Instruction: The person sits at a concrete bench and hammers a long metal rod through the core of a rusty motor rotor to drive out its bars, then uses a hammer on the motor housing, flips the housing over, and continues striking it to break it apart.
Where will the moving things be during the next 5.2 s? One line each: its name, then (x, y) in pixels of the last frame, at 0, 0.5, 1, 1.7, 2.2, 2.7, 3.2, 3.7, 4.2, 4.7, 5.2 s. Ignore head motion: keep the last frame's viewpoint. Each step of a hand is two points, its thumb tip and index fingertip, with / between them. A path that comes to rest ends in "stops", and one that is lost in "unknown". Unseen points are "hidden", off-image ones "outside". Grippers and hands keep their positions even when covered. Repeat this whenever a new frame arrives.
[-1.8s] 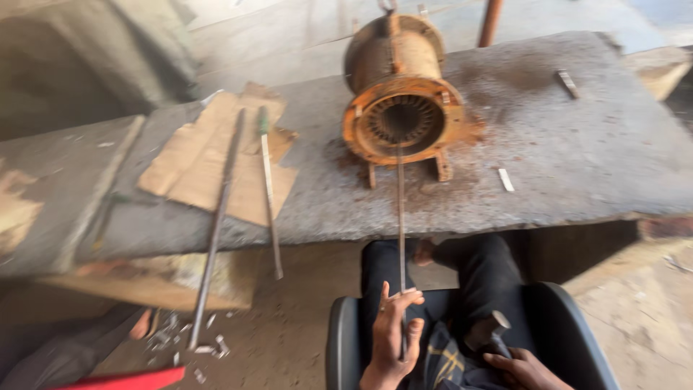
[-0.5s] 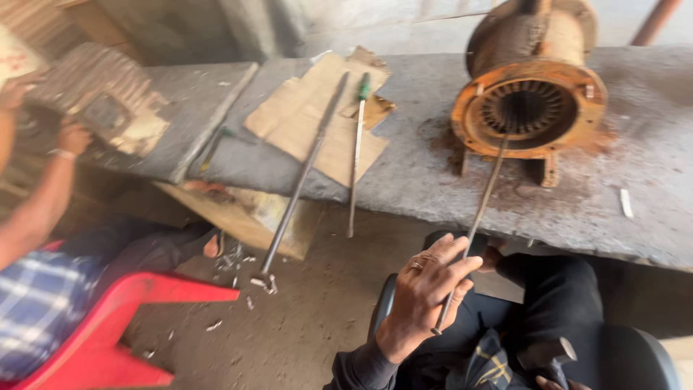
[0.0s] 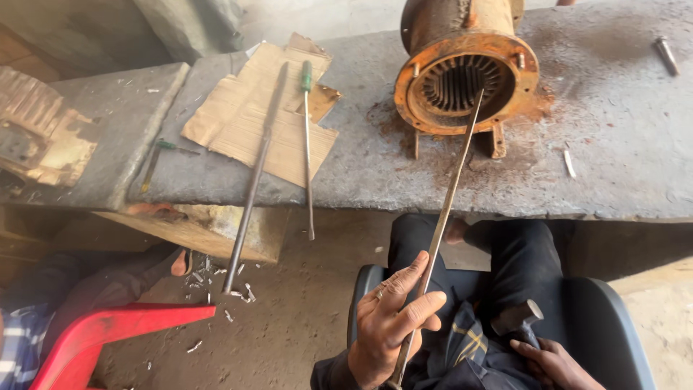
long thin flat metal rod: (439, 238) (457, 221) (431, 223) (425, 199) (383, 180) (478, 210) (484, 214) (469, 208) (472, 208) (466, 200) (465, 195)
short-handled sledge hammer: (525, 330) (527, 332) (529, 332) (527, 331) (525, 332) (525, 332) (525, 330) outside outside outside outside
left hand: (443, 310)/(437, 295) (462, 300)/(457, 280) (435, 302)/(431, 288) (414, 267)/(420, 259) (349, 240)/(362, 231) (516, 296)/(507, 261) (525, 321)/(505, 273) (508, 314)/(478, 273) (511, 307)/(478, 269) (504, 300)/(473, 259) (500, 288)/(467, 252)
right hand: (508, 339)/(524, 355) (513, 340)/(531, 358) (515, 341)/(533, 357) (512, 340)/(533, 359) (508, 340)/(524, 356) (507, 340)/(524, 359) (508, 336)/(520, 352) outside outside/(529, 371) outside/(532, 377) outside/(529, 362)

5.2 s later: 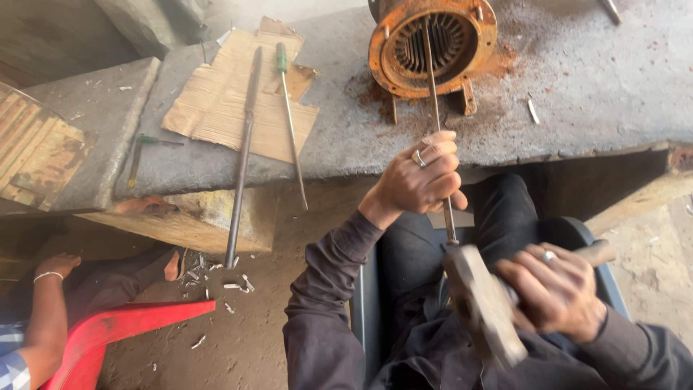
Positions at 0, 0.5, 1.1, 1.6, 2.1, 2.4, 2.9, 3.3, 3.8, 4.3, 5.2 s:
long thin flat metal rod: (439, 130) (440, 129) (438, 124) (433, 116) (428, 113) (427, 112) (425, 104) (424, 98) (424, 94) (421, 92) (419, 82)
short-handled sledge hammer: (514, 292) (508, 294) (503, 269) (510, 295) (496, 238) (491, 237) (492, 241) (482, 237) (486, 256) (474, 195) (480, 200)
left hand: (476, 207)/(445, 182) (479, 189)/(454, 181) (482, 174)/(456, 178) (474, 165)/(450, 166) (467, 150)/(446, 157) (465, 150)/(442, 154) (459, 139)/(441, 143) (457, 128)/(440, 133) (457, 121)/(440, 127) (454, 114)/(436, 124) (450, 94)/(434, 107)
right hand: (499, 296)/(506, 268) (490, 298)/(496, 269) (495, 281)/(497, 252) (494, 276)/(498, 249) (489, 252)/(494, 226) (481, 251)/(487, 228) (479, 247)/(484, 222) (470, 239)/(473, 215) (469, 240)/(476, 217) (470, 216)/(471, 195) (462, 206)/(466, 185)

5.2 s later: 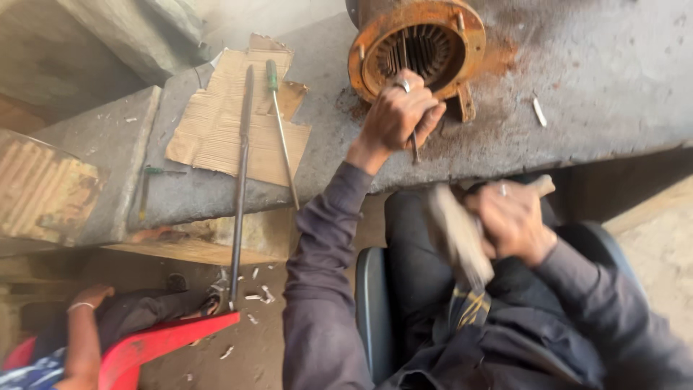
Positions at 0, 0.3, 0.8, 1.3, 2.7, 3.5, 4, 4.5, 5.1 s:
long thin flat metal rod: (408, 95) (408, 96) (410, 104) (420, 173) (432, 187) (387, 162) (406, 152) (413, 162) (387, 153)
short-handled sledge hammer: (484, 222) (462, 202) (508, 304) (505, 299) (506, 294) (508, 291) (477, 335) (483, 332) (481, 342)
left hand: (443, 107)/(429, 119) (440, 103)/(430, 114) (433, 112)/(425, 127) (450, 220)/(438, 222) (485, 320)/(457, 266) (412, 270)/(414, 215) (446, 223)/(433, 196) (446, 262)/(417, 215) (380, 201)/(395, 195)
right hand: (465, 229)/(467, 207) (454, 223)/(457, 195) (500, 307)/(503, 289) (497, 307)/(510, 308) (499, 300)/(513, 307) (499, 299)/(516, 303) (473, 351)/(477, 334) (477, 345)/(469, 321) (483, 353)/(478, 328)

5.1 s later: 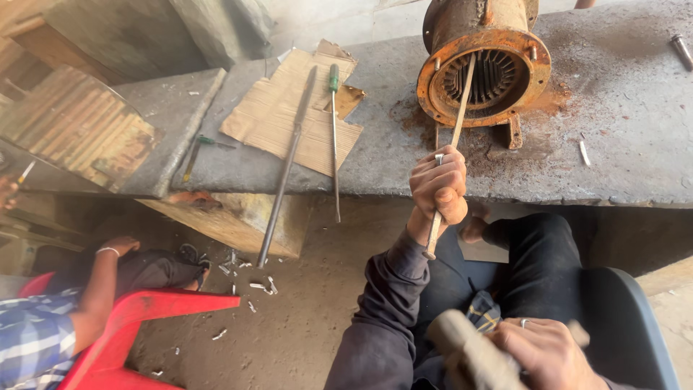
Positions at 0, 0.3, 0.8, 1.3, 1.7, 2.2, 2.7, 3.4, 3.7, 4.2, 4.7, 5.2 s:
long thin flat metal rod: (453, 154) (458, 155) (453, 154) (457, 144) (449, 136) (469, 174) (468, 225) (466, 195) (467, 208) (447, 192) (446, 190) (444, 186)
short-handled sledge hammer: (498, 355) (470, 290) (481, 349) (485, 285) (482, 256) (566, 323) (550, 311) (558, 332) (559, 325) (560, 328) (557, 326) (555, 325)
left hand: (442, 192)/(447, 196) (450, 186)/(455, 193) (439, 188)/(450, 196) (446, 158)/(455, 175) (434, 152)/(446, 165) (507, 214)/(501, 218) (489, 241)/(463, 220) (471, 227)/(475, 217) (457, 265)/(461, 241) (435, 237)/(451, 218) (438, 231)/(452, 210) (439, 214)/(451, 193)
right hand: (498, 366)/(497, 342) (461, 303)/(465, 269) (466, 341)/(473, 324) (478, 297)/(481, 268) (474, 272)/(479, 243) (553, 334)/(564, 303) (517, 297)/(519, 308) (546, 324)/(558, 356) (544, 329)/(554, 357) (552, 325)/(558, 355) stops

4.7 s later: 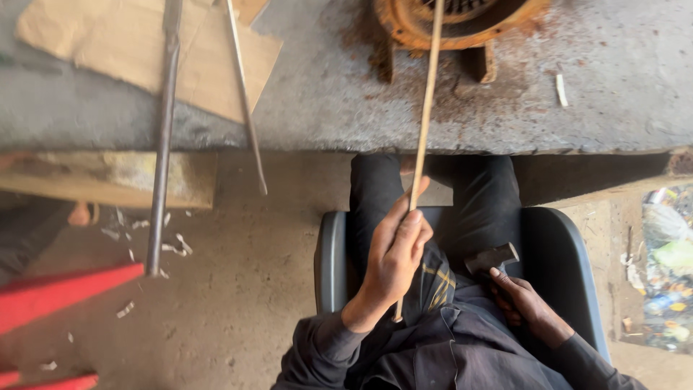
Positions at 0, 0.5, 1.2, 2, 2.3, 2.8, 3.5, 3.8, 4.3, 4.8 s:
long thin flat metal rod: (421, 155) (423, 152) (425, 146) (419, 126) (467, 73) (442, 19) (450, 19) (460, 73) (444, 61) (444, 48)
short-handled sledge hammer: (498, 270) (497, 269) (497, 271) (496, 270) (495, 270) (498, 272) (466, 295) (461, 294) (482, 272) (477, 269)
left hand: (413, 213)/(426, 180) (419, 195)/(429, 160) (418, 196)/(425, 159) (435, 120)/(443, 85) (503, 52)/(494, 14) outside (453, 3)/(467, 24) (439, 104)/(466, 116) (435, 95)/(458, 100) (440, 72)/(459, 85)
right hand: (495, 268)/(496, 293) (494, 268)/(494, 294) (494, 268)/(494, 294) (493, 268)/(494, 293) (491, 269)/(493, 293) (492, 269)/(494, 294) (463, 315)/(461, 293) (457, 313)/(461, 306) (480, 282)/(484, 294) (473, 278)/(478, 289)

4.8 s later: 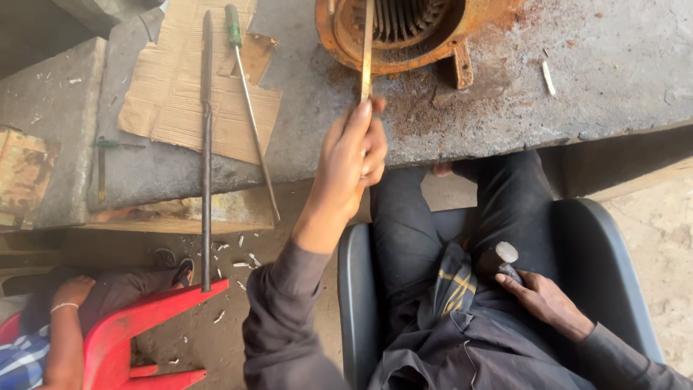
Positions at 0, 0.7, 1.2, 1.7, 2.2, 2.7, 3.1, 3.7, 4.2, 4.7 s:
long thin flat metal rod: (366, 81) (371, 137) (374, 104) (381, 137) (384, 154) (431, 53) (421, 136) (379, 160) (380, 148) (440, 153)
left hand: (366, 101)/(391, 106) (360, 237)/(388, 223) (366, 137)/(389, 120) (375, 195)/(388, 187) (390, 248)/(402, 262) (456, 90)/(477, 92) (404, 244)/(425, 256) (356, 263)/(354, 261) (375, 261)/(364, 274) (411, 293)/(414, 314)
right hand: (498, 276)/(512, 288) (502, 285)/(512, 289) (495, 271)/(500, 284) (491, 263)/(494, 273) (493, 269)/(496, 282) (500, 273)/(501, 291) (507, 276)/(510, 299) (505, 276)/(509, 298) (503, 272)/(512, 298) (511, 272)/(517, 296)

